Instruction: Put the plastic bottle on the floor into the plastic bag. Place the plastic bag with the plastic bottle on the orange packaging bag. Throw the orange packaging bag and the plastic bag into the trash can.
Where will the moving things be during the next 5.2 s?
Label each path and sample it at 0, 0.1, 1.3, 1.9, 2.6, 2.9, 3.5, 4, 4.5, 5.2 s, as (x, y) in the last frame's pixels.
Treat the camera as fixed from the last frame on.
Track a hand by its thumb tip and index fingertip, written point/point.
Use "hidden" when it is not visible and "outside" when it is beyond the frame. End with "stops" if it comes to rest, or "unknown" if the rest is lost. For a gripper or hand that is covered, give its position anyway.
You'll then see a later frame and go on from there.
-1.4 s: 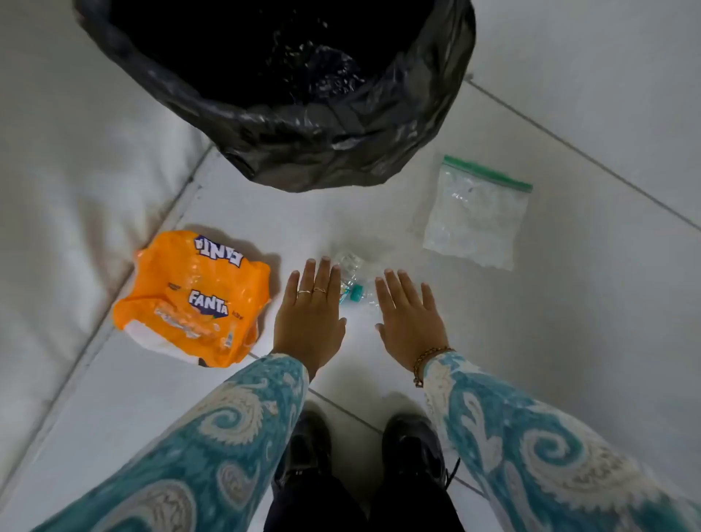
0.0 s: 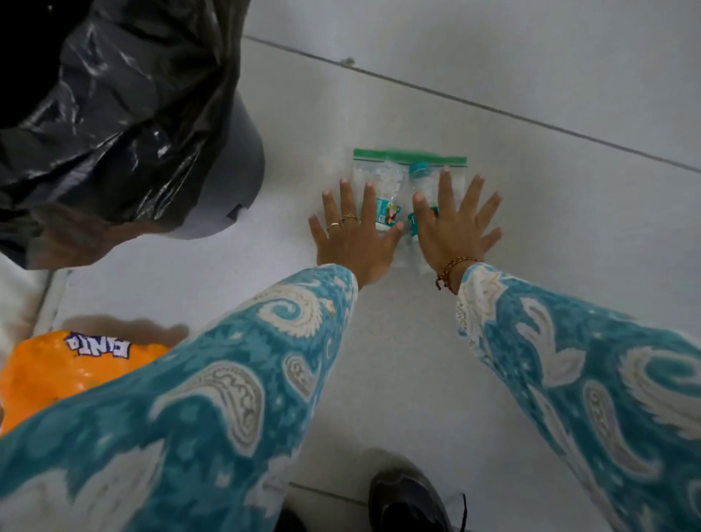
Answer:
small clear plastic bottle with teal cap: (386, 213) (387, 212) outside (24, 431) (70, 420) (63, 447) (104, 439) (27, 495) hidden hidden
small clear plastic bottle with teal cap: (423, 214) (423, 213) (17, 448) (55, 433) (104, 427) (94, 440) (138, 431) (68, 485) hidden hidden
clear zip bag with green seal: (407, 203) (407, 203) (27, 411) (47, 419) (95, 407) (75, 429) (118, 422) (39, 473) hidden hidden
orange Fanta packaging bag: (71, 378) (71, 378) (71, 378) (71, 378) (99, 414) (82, 437) (122, 431) (48, 486) hidden hidden
left hand: (402, 222)/(365, 181) (402, 217)/(366, 182) outside (28, 428)/outside (67, 423)/(39, 387) (51, 451)/(23, 407) (99, 439)/(63, 411) outside unknown
right hand: (419, 195)/(447, 169) (418, 198)/(444, 176) outside/(67, 389) (37, 432)/(75, 374) (88, 414)/(139, 380) (77, 438)/(129, 398) (120, 440)/(163, 389) (45, 489)/(97, 417) unknown

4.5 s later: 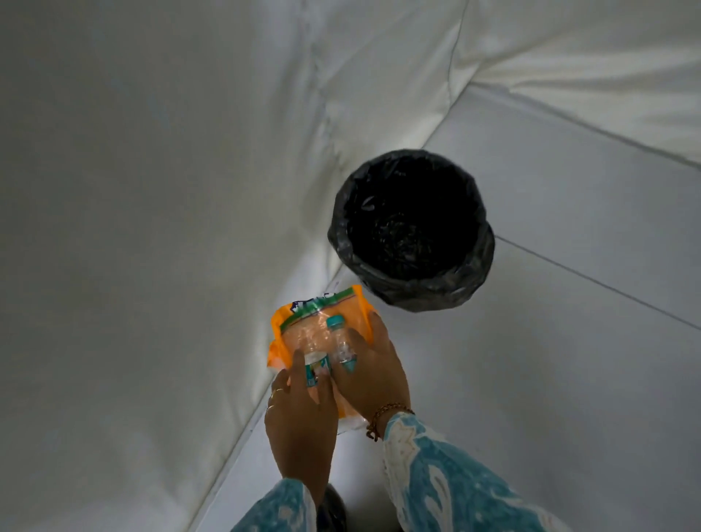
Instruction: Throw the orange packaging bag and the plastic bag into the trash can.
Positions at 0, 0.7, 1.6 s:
small clear plastic bottle with teal cap: (317, 364) (419, 201) (397, 217)
small clear plastic bottle with teal cap: (345, 351) (447, 203) (416, 214)
clear zip bag with green seal: (330, 346) (436, 191) (406, 210)
orange Fanta packaging bag: (326, 353) (450, 162) (416, 181)
left hand: (323, 363)/(298, 341) (419, 205)/(417, 170) (400, 220)/(395, 200)
right hand: (331, 351)/(341, 318) (429, 209)/(441, 182) (403, 217)/(418, 200)

